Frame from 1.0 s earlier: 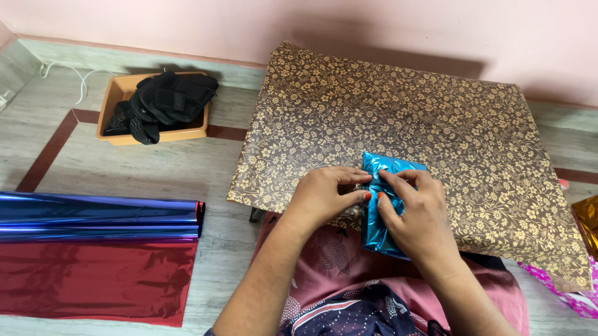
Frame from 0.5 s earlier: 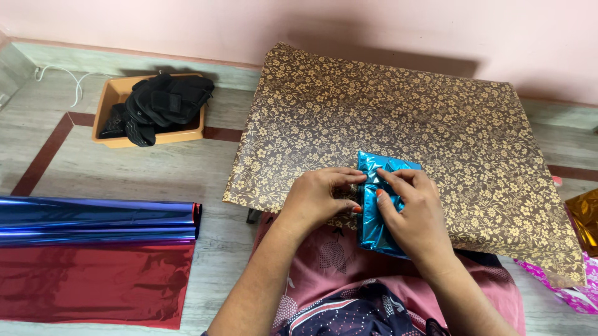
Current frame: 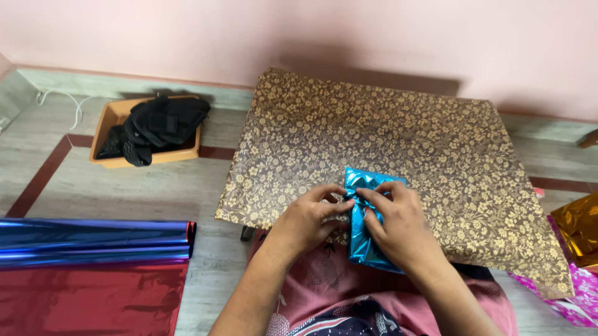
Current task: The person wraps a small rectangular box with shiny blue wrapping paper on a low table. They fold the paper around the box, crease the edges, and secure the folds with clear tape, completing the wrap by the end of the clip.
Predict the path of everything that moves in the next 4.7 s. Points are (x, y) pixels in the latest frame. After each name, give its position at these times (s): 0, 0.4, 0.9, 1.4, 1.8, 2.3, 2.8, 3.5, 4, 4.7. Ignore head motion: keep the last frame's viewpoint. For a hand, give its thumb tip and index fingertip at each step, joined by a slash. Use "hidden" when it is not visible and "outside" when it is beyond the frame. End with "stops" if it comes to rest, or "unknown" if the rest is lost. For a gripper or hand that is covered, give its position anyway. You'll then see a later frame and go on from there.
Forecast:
small box wrapped in shiny blue paper: (377, 218) (376, 225) (373, 219) (353, 233) (343, 226) (357, 216) (380, 140) (380, 160) (378, 165) (375, 145)
left hand: (344, 224)/(353, 204) (338, 233)/(336, 222) (363, 275)/(354, 252) (337, 252)/(351, 267) (339, 260)/(343, 257) (357, 261)/(359, 252) (359, 142)/(309, 120) (356, 159)/(342, 136) (327, 137)/(319, 128) (351, 149)/(307, 124)
right hand: (367, 212)/(359, 189) (419, 201)/(415, 184) (397, 257)/(408, 242) (369, 289)/(372, 266) (351, 289)/(355, 264) (387, 254)/(405, 217) (393, 174)/(415, 155) (427, 156)/(430, 157) (421, 166)/(417, 145) (396, 171)/(415, 153)

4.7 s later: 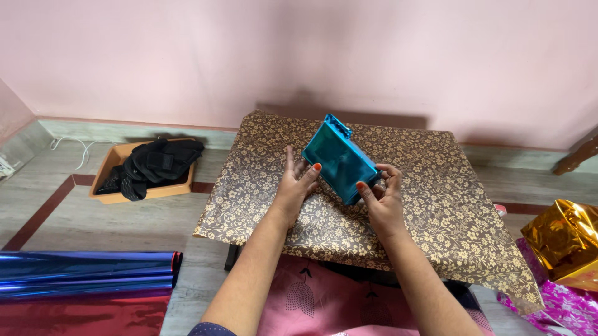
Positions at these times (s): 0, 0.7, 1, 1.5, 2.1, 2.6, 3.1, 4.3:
small box wrapped in shiny blue paper: (340, 161) (325, 171) (324, 173) (320, 171) (347, 164) (350, 158) (342, 154) (342, 154)
left hand: (319, 165)/(285, 149) (302, 160)/(301, 150) (305, 160)/(303, 152) (295, 158)/(294, 153) (316, 161)/(292, 136) (354, 196)/(334, 151) (345, 185)/(324, 156) (314, 170)/(312, 158)
right hand: (360, 183)/(377, 167) (350, 200)/(354, 184) (350, 205)/(350, 188) (329, 213)/(339, 187) (356, 187)/(373, 168) (344, 197)/(365, 172) (342, 201)/(350, 167) (357, 189)/(362, 170)

